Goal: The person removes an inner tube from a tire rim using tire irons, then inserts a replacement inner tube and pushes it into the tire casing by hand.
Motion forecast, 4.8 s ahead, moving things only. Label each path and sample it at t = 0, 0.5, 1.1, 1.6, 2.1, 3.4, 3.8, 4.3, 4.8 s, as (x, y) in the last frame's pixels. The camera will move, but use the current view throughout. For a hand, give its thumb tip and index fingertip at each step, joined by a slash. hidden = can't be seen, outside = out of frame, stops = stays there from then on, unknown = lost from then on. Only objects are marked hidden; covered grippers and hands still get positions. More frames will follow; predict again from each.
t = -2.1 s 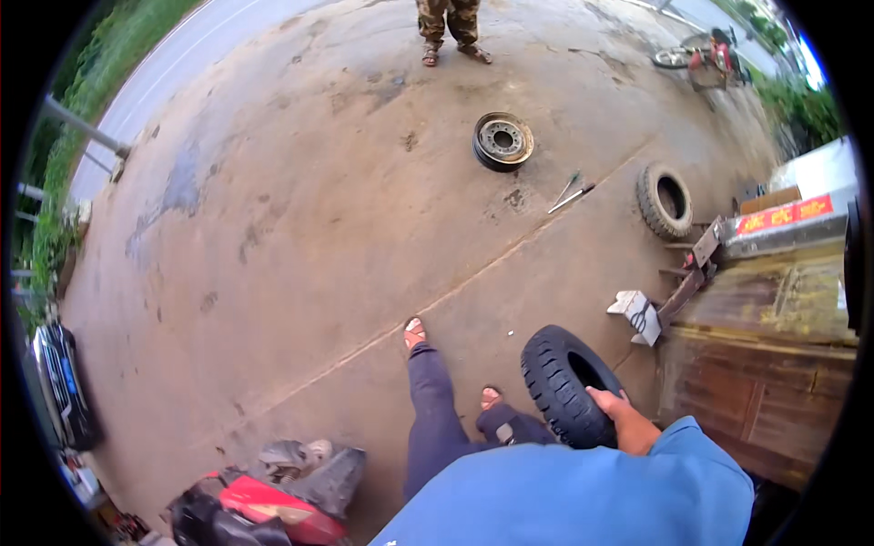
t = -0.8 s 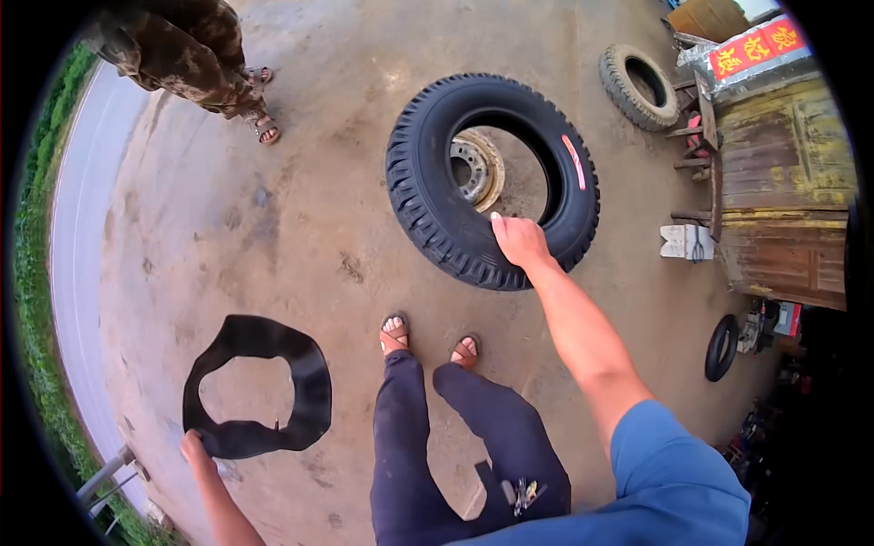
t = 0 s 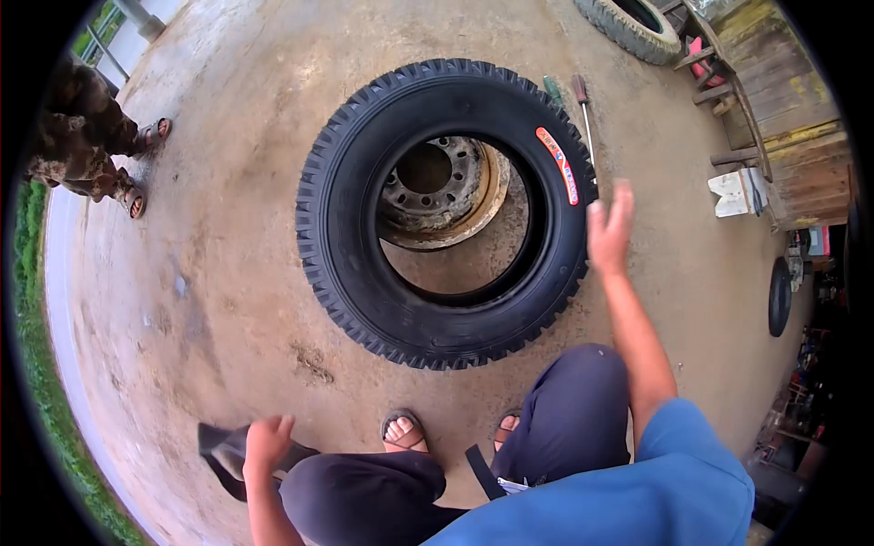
black tire with red label: (447, 213) (446, 198) (427, 178) (426, 172) (440, 165) (447, 174) stops
black rubber inner tube flap: (235, 457) (274, 445) stops
long screwdriver with red and black handle: (584, 116) (584, 116) (584, 116) (584, 116) (592, 125) (662, 164) (591, 208) (466, 162) (467, 134)
left hand: (289, 410)/(287, 424) (272, 216)/(300, 211) (269, 193)/(283, 198) (271, 178)/(261, 182) (364, 85)/(330, 72) (370, 75)/(338, 64) stops
right hand: (597, 211)/(614, 188) (605, 196)/(582, 190) (570, 170)/(564, 167) (573, 171)/(564, 169) (599, 180)/(603, 174) (642, 157)/(640, 167) (622, 271)/(595, 238) (502, 211)/(472, 187) (484, 163)/(478, 142)

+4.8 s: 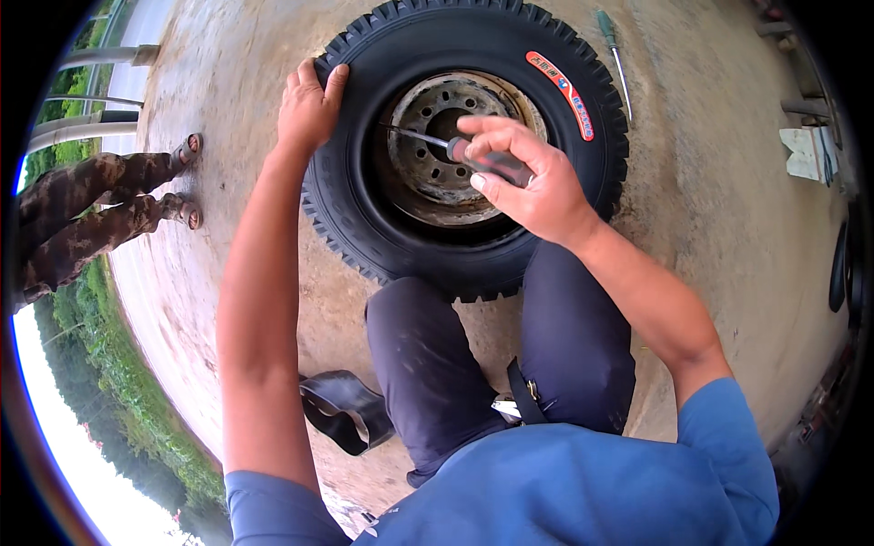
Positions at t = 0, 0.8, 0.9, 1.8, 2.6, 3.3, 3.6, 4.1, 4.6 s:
black tire with red label: (464, 147) (418, 64) (418, 56) (423, 47) (450, 73) (426, 94) (431, 126) (439, 122) (439, 122)
long screwdriver with red and black handle: (457, 149) outside outside outside (409, 186) outside (517, 1) (501, 201) (447, 158)
rusty steel wheel rim: (455, 141) (428, 92) (431, 90) (437, 88) (442, 84) (432, 97) (435, 132) stops
left hand: (345, 66)/(310, 57) outside outside outside/(393, 5) outside (304, 94)/(285, 93) (306, 146)/(285, 145) (387, 139)/(396, 151) (369, 127)/(377, 127)
right hand: (485, 178)/(473, 156) (313, 1)/outside outside outside (489, 347)/(498, 334) (530, 8)/outside (523, 37)/(541, 23) (550, 241)/(550, 226) (501, 207)/(483, 172)

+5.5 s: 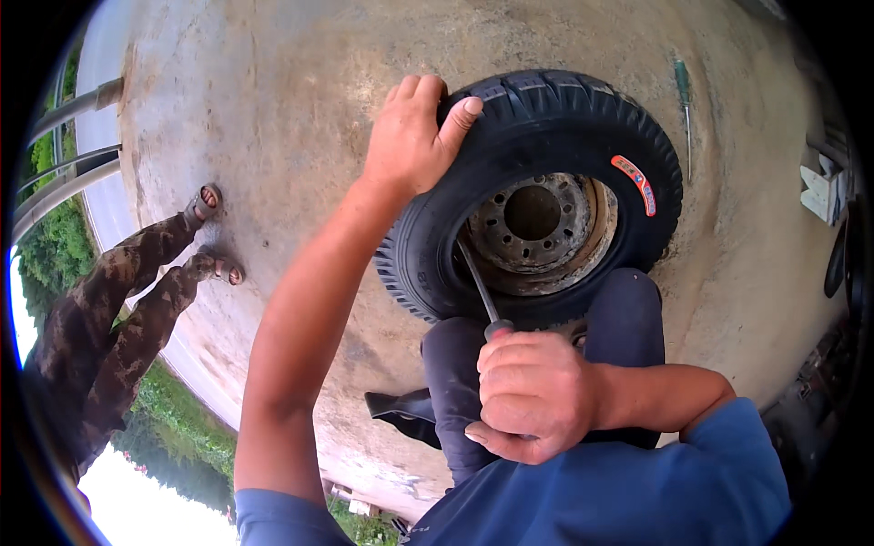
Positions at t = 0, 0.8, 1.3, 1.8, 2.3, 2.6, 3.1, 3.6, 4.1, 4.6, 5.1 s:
black tire with red label: (530, 199) (519, 161) (520, 167) (528, 177) (517, 177) (519, 201) (511, 203) (511, 203) (511, 203) (511, 203) (512, 224)
long screwdriver with red and black handle: (488, 303) (366, 60) (492, 267) (654, 334) (646, 60) (584, 84) (509, 307) (513, 291) (513, 274) (566, 305) (537, 329)
rusty steel wheel rim: (535, 224) (485, 208) (518, 188) (532, 200) (520, 198) (531, 221) (525, 228) (525, 228) (525, 228) (525, 228) (516, 252)
left hand: (482, 106)/(441, 96) (436, 104)/(441, 97) (452, 84)/(430, 81) (442, 75)/(419, 76) (417, 55)/(388, 79) (384, 120)/(368, 130) (465, 241)/(477, 241) (463, 228)/(477, 233) (447, 215)/(462, 219) (453, 212)/(459, 204) (409, 137)/(393, 119)
right hand: (480, 422)/(513, 415) (342, 48)/(360, 64) (515, 313)/(513, 288) (684, 422)/(683, 403) (638, 92)/(651, 84) (618, 141)/(628, 132) (529, 335)/(532, 336) (538, 313)/(539, 327) (532, 289)/(540, 299) (619, 336)/(615, 326) (587, 362)/(589, 348)

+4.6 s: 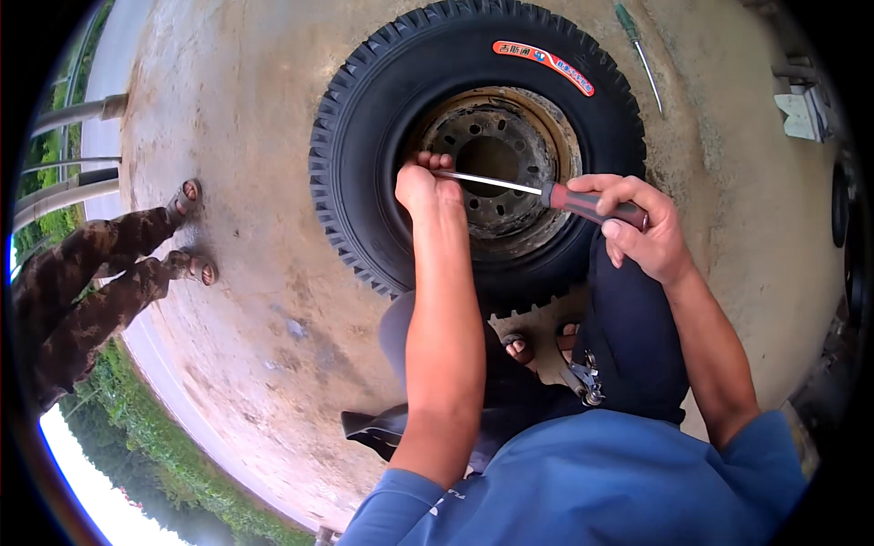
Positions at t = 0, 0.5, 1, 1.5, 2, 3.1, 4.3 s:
black tire with red label: (477, 157) (475, 162) (466, 129) (456, 109) (464, 127) (484, 147) (484, 147)
long screwdriver with red and black handle: (535, 191) (491, 187) (370, 140) (292, 60) (349, 14) (495, 233) (543, 177)
rusty steel wheel rim: (492, 169) (478, 176) (456, 131) (445, 102) (468, 113) (494, 161) (494, 161)
left hand: (414, 160)/(419, 149) (356, 55)/(348, 55) (376, 69)/(370, 72) (375, 74)/(377, 79) (371, 83)/(380, 80) (441, 147)/(440, 160) (429, 123)/(443, 125)
right hand: (615, 224)/(605, 208) (569, 210)/(569, 206) (333, 273)/(385, 228) (206, 107)/(226, 77) outside/(331, 11) (516, 284)/(522, 283) (596, 226)/(604, 211)

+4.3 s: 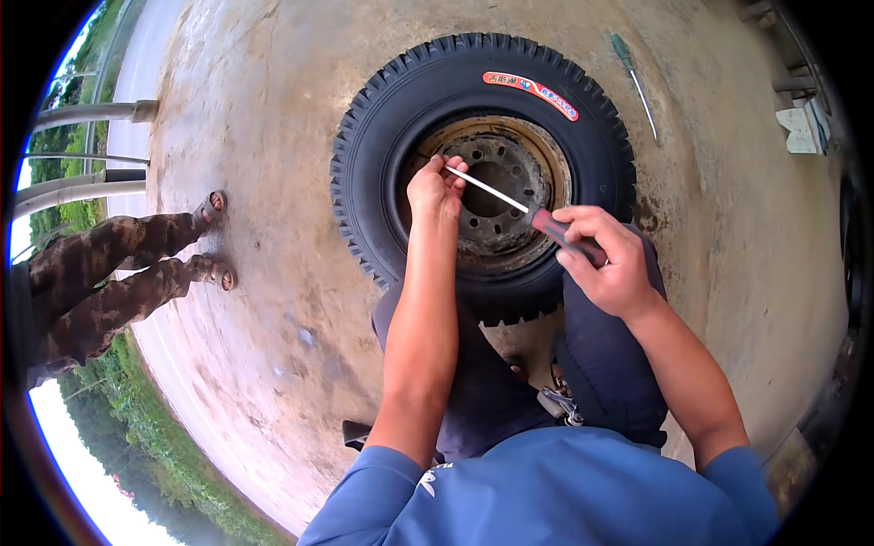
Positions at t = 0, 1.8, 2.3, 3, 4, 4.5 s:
black tire with red label: (482, 177) (480, 167) (483, 179) (483, 179) (466, 126) (467, 121)
long screwdriver with red and black handle: (520, 207) (506, 186) (486, 258) (500, 234) (369, 120) (332, 8)
rusty steel wheel rim: (490, 190) (469, 185) (487, 188) (487, 188) (459, 130) (458, 123)
left hand: (433, 156)/(446, 158) (343, 89)/(346, 104) (450, 175)/(460, 186) (429, 152)/(440, 154) (377, 80)/(377, 92) (385, 81)/(386, 93)
right hand: (569, 252)/(577, 238) (559, 219)/(551, 174) (505, 301)/(515, 269) (534, 272)/(539, 235) (279, 185)/(304, 174) (262, 29)/(279, 13)

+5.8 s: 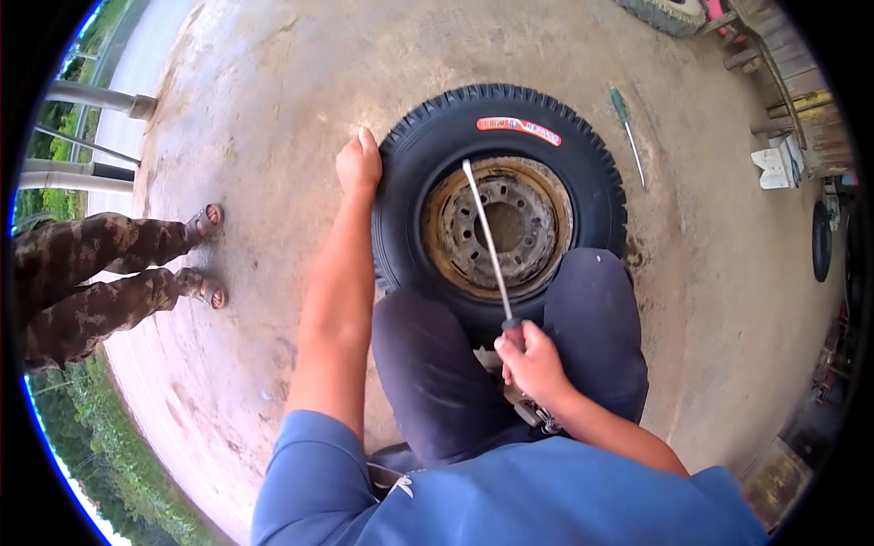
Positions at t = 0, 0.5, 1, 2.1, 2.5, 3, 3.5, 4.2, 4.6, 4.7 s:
black tire with red label: (498, 213) (482, 210) (482, 210) (482, 210) (482, 210) (483, 227) (484, 204) (491, 203) (483, 214) (492, 212)
long screwdriver with red and black handle: (496, 269) (474, 280) (473, 276) (493, 280) (500, 226) (476, 181) (440, 118) (392, 16) (425, 48) (436, 46)
rusty steel wheel rim: (498, 228) (491, 226) (491, 226) (491, 226) (491, 226) (478, 246) (488, 210) (483, 211) (485, 221) (484, 222)
left hand: (365, 130)/(365, 145) (445, 213)/(450, 225) (434, 197)/(447, 205) (444, 184)/(451, 193) (443, 173)/(449, 178) (374, 127)/(375, 132) (389, 110)/(383, 136) (401, 127)/(405, 136) (402, 122)/(406, 130) (398, 119)/(403, 127)
right hand: (501, 342)/(506, 342) (483, 329)/(495, 328) (484, 319)/(495, 316) (498, 313)/(514, 310) (538, 282)/(537, 277) (387, 97)/(429, 124) (413, 171)/(459, 187) (343, 15)/(372, 11) outside/(410, 13) outside/(434, 14)

